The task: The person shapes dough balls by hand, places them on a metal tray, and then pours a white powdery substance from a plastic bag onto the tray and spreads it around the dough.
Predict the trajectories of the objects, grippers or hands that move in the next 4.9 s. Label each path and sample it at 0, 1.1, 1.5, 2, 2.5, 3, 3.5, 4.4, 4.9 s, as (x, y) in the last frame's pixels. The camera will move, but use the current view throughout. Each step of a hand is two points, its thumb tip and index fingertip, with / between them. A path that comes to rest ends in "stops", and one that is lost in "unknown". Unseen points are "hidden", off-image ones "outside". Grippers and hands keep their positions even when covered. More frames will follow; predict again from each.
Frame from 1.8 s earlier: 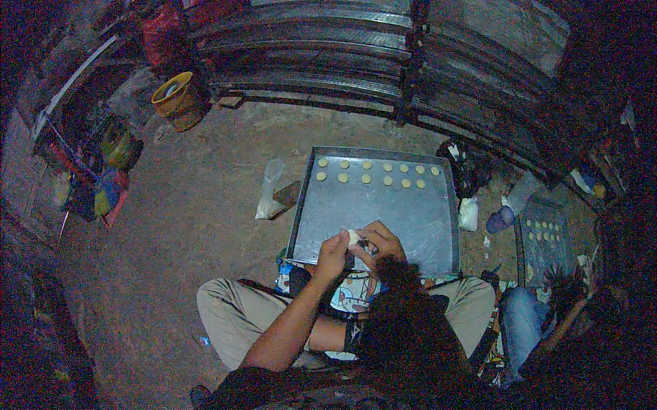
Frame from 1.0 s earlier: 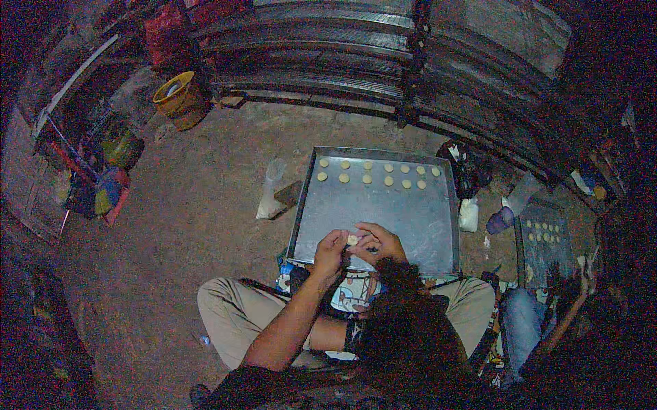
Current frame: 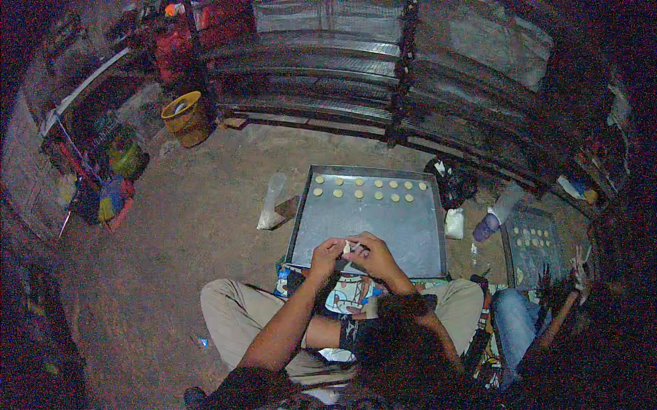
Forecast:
small round piece of dough: (347, 247) (357, 257) (353, 242) (342, 244) (342, 244) (347, 244) (342, 258) (351, 246) (350, 242)
left hand: (342, 243)/(346, 242) (355, 252)/(360, 254) (346, 245)/(357, 245) (338, 242)/(341, 243) (340, 244)/(341, 244) (341, 243)/(348, 248) (335, 250)/(343, 257) (345, 248)/(348, 236) (349, 248)/(349, 238)
right hand: (346, 255)/(350, 243) (354, 264)/(354, 249) (352, 248)/(354, 237) (346, 255)/(346, 241) (344, 254)/(346, 247) (346, 252)/(348, 236) (338, 265)/(344, 253) (347, 248)/(344, 247) (357, 241)/(350, 252)

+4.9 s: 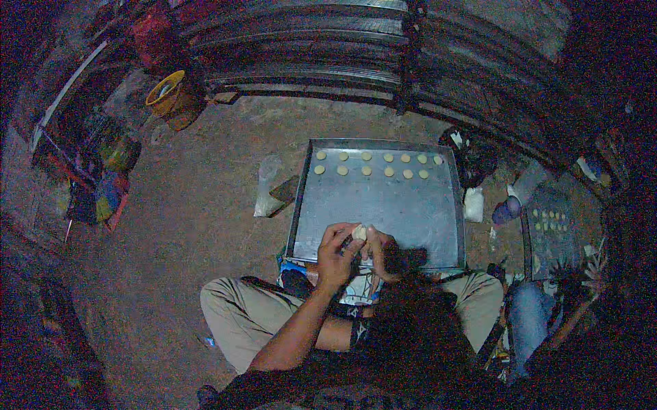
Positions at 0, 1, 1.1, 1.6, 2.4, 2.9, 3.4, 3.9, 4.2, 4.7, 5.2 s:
left hand: (358, 240)/(357, 228) (362, 245)/(359, 225) (356, 239)/(355, 227) (367, 247)/(369, 227) (369, 247)/(370, 227) (344, 235)/(352, 234) (357, 240)/(368, 228) (350, 234)/(351, 232) (373, 246)/(370, 228) (346, 237)/(350, 234) (355, 239)/(356, 226)
right hand: (366, 231)/(359, 241) (365, 231)/(356, 239) (361, 234)/(353, 241) (362, 242)/(358, 240) (364, 239)/(357, 241) (352, 241)/(346, 243) (359, 238)/(351, 241) (359, 234)/(349, 242) (366, 238)/(361, 240) (354, 236)/(351, 250) (362, 233)/(356, 244)

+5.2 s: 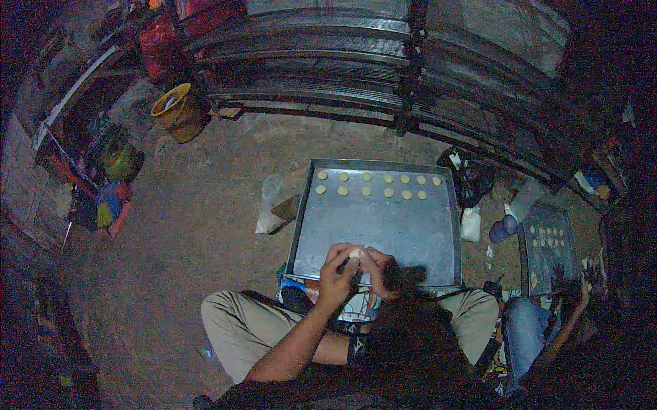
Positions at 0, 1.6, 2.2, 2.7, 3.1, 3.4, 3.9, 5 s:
left hand: (356, 260)/(358, 248) (359, 258)/(361, 250) (360, 258)/(362, 247) (362, 263)/(362, 250) (346, 253)/(350, 252) (350, 257)/(365, 250) (326, 245)/(351, 237) (297, 253)/(332, 229)
right hand: (363, 254)/(357, 264) (364, 252)/(355, 259) (368, 252)/(360, 253) (362, 254)/(357, 259) (354, 262)/(347, 268) (358, 260)/(355, 260) (392, 240)/(390, 261) (304, 280)/(298, 251)

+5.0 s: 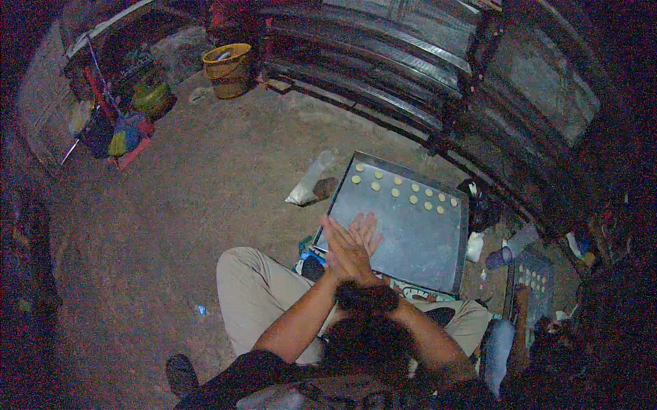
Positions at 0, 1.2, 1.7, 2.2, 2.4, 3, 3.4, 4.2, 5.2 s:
small round piece of dough: hidden (347, 239) (371, 249) (344, 244) (359, 255) (420, 227) (448, 212) stops
left hand: (329, 225)/(363, 212) (309, 207)/(349, 187) (328, 216)/(379, 195) (315, 220)/(345, 208) (327, 223)/(348, 216) (378, 282)/(372, 271) (379, 281)/(375, 273) (374, 259)/(372, 259) (286, 183)/(286, 183)
right hand: (334, 249)/(334, 222) (383, 194)/(367, 190) (404, 201)/(398, 197) (341, 251)/(348, 230) (354, 260)/(355, 247) (451, 209)/(454, 203) (445, 218)/(450, 216) (477, 241)/(481, 245) (408, 246)/(409, 246)

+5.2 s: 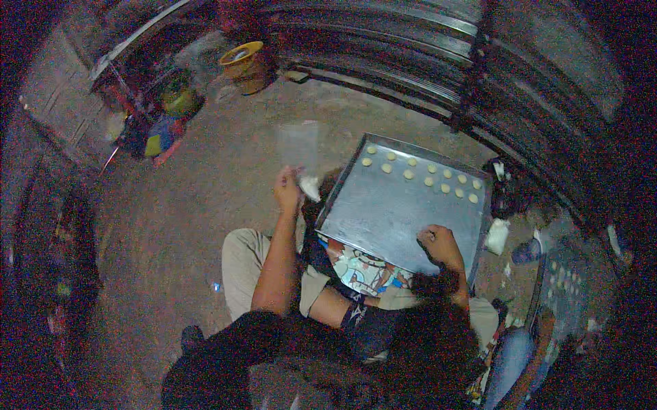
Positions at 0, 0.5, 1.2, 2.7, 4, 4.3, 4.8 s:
clear plastic bag of white powder: (306, 177) (378, 224) (399, 226) (404, 233) (416, 241) (417, 244) (421, 240)
left hand: (296, 168)/(297, 168) (370, 201)/(377, 203) (399, 230)/(399, 223) (391, 227)/(401, 232) (401, 232)/(410, 240) (401, 235)/(409, 245) (397, 234)/(399, 240)
right hand: (424, 237)/(427, 236) (381, 247)/(390, 221) (394, 241)/(398, 230) (410, 245)/(409, 237) (417, 256)/(424, 247) (421, 259)/(426, 244) (425, 245)/(436, 242)

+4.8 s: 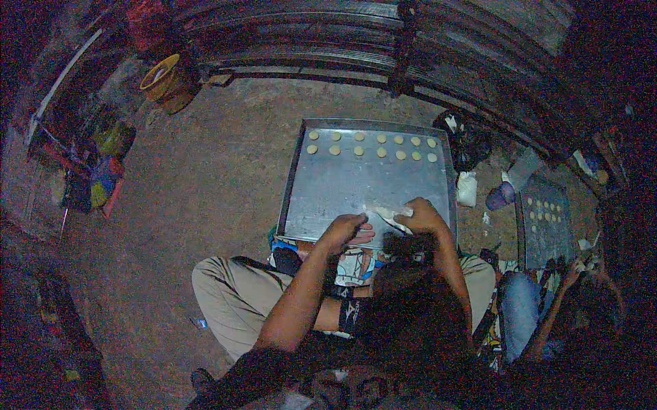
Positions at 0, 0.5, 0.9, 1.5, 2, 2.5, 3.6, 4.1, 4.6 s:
clear plastic bag of white powder: (390, 215) (397, 221) (399, 223) (394, 201) (398, 199) (405, 196) (402, 200) (408, 194) (405, 194)
left hand: (364, 216)/(367, 222) (383, 230)/(384, 207) (382, 222)/(382, 212) (372, 213)/(372, 206) (371, 212)/(368, 203) (345, 204)/(344, 201) (387, 219)/(385, 210) (383, 214)/(376, 201) (395, 211)/(395, 199)
right hand: (396, 219)/(405, 212) (393, 213)/(401, 215) (391, 215)/(389, 217) (394, 206)/(406, 191) (397, 197)/(406, 192) (401, 198)/(412, 186) (399, 215)/(407, 188) (402, 204)/(408, 187) (399, 204)/(406, 192)

